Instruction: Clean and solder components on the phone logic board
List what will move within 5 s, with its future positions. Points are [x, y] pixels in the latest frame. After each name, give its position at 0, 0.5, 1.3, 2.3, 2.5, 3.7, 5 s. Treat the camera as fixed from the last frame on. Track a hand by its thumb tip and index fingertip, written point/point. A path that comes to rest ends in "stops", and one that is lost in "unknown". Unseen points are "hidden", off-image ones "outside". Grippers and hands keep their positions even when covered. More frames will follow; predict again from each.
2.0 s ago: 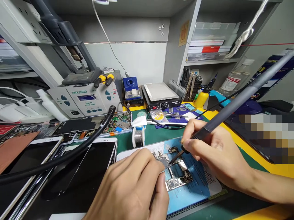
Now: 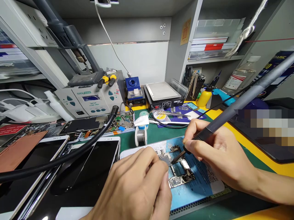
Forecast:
gray soldering iron: [229, 112] [228, 110] [229, 114] [228, 115] [228, 117] [228, 117] [227, 119]
left hand: [159, 169]/[167, 179] [158, 169]/[167, 176] [160, 170]/[167, 176] [155, 168]/[161, 181] [155, 167]/[159, 181] [154, 169]/[160, 182] [155, 169]/[161, 183]
right hand: [183, 144]/[194, 150] [185, 137]/[195, 146] [183, 142]/[194, 149] [187, 138]/[195, 147] [187, 139]/[194, 148] [185, 143]/[195, 150] [185, 142]/[195, 151]

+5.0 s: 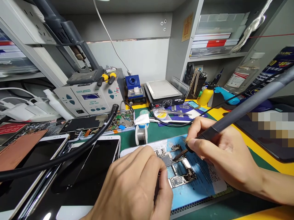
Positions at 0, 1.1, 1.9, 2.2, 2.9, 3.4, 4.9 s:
left hand: [156, 169]/[162, 182] [157, 167]/[162, 181] [157, 165]/[162, 176] stops

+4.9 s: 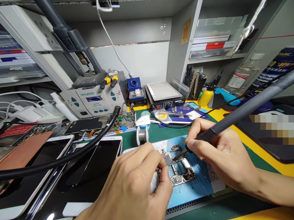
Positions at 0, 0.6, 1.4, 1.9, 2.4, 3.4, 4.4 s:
gray soldering iron: [231, 118] [230, 116] [232, 109] [232, 109] stops
left hand: [157, 165]/[162, 176] [158, 167]/[163, 173] [157, 164]/[162, 179] [155, 167]/[165, 171] [157, 162]/[165, 170] [158, 164]/[167, 175] [160, 165]/[166, 175]
right hand: [188, 140]/[196, 150] [187, 138]/[196, 147] [190, 133]/[201, 146] [188, 134]/[197, 144] [189, 134]/[198, 145] [191, 136]/[199, 147] [188, 140]/[196, 149]

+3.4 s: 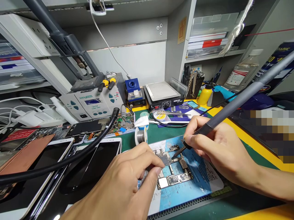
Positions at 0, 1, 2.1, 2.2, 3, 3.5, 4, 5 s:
gray soldering iron: [228, 110] [229, 110] [234, 110] [235, 110] [235, 114] [232, 119] [229, 124] [232, 119]
left hand: [155, 165]/[164, 176] [158, 166]/[163, 176] [156, 167]/[162, 177] [156, 167]/[162, 177] [156, 169]/[163, 163] stops
right hand: [188, 136]/[195, 147] [185, 140]/[192, 149] [184, 143]/[192, 149] [184, 143]/[192, 149] [183, 141]/[192, 149] [183, 144]/[192, 153] stops

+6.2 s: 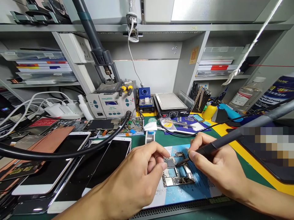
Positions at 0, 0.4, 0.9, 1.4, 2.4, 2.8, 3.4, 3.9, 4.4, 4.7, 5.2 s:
gray soldering iron: [233, 135] [236, 131] [227, 124] [228, 124] [222, 132] stops
left hand: [166, 160]/[168, 163] [165, 160]/[166, 162] [166, 159]/[166, 160] [165, 162]/[165, 162] [165, 166]/[166, 165] stops
right hand: [188, 152]/[195, 159] [187, 147]/[197, 155] [189, 138]/[199, 146] [190, 142]/[200, 149] [186, 147]/[194, 154] [186, 148]/[194, 156] [183, 150]/[194, 157] [184, 149]/[193, 153] stops

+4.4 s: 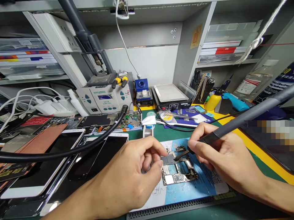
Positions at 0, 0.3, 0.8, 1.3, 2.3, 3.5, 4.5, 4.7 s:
gray soldering iron: [233, 124] [234, 124] [234, 125] [235, 125] [236, 124] [239, 123] stops
left hand: [163, 165]/[164, 162] [163, 164]/[164, 161] [163, 164]/[164, 161] [163, 164]/[165, 162] [164, 161]/[164, 160] [164, 159]/[165, 160] [163, 155]/[163, 154] [163, 152]/[162, 153]

